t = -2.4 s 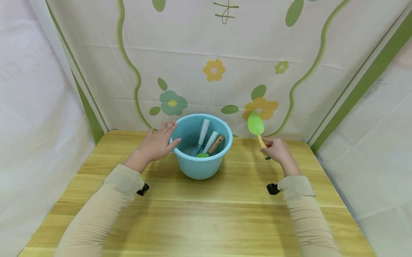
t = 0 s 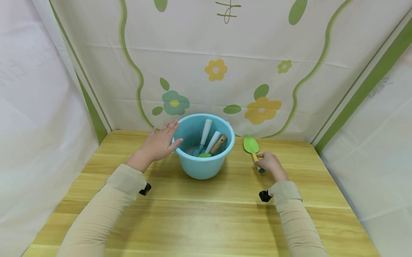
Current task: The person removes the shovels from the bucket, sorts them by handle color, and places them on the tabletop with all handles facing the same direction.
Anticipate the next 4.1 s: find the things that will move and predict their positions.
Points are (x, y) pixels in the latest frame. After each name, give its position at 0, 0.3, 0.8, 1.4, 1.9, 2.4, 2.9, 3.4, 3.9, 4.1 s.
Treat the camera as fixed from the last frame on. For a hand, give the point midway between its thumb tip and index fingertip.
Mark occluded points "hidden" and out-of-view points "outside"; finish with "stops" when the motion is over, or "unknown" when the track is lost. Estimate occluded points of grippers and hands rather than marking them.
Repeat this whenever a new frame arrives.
right hand: (256, 161) (256, 161) (255, 160) (255, 160) (257, 159) (261, 156) (262, 149) (260, 140) (255, 128) (253, 125)

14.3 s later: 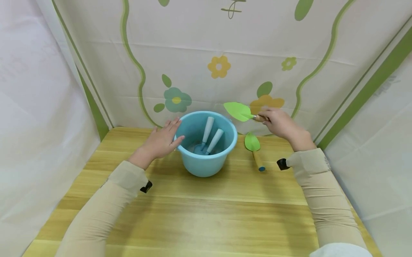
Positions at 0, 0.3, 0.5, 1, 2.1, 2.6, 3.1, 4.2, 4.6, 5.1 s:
green shovel with brown wooden handle: (249, 116) (256, 115) (260, 116) (267, 118) (283, 127) (287, 131) (289, 135) (291, 144) (291, 148) (290, 152)
right hand: (261, 120) (265, 121) (269, 122) (276, 123) (291, 134) (294, 137) (296, 142) (296, 150) (296, 154) (295, 157)

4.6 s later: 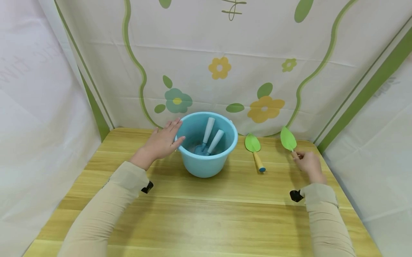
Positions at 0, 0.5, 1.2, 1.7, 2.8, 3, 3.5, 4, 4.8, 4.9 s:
green shovel with brown wooden handle: (292, 148) (291, 153) stops
right hand: (296, 154) (296, 157) (293, 162) (294, 163) (293, 166) (294, 164) (292, 164) (294, 156) (300, 150) (300, 148)

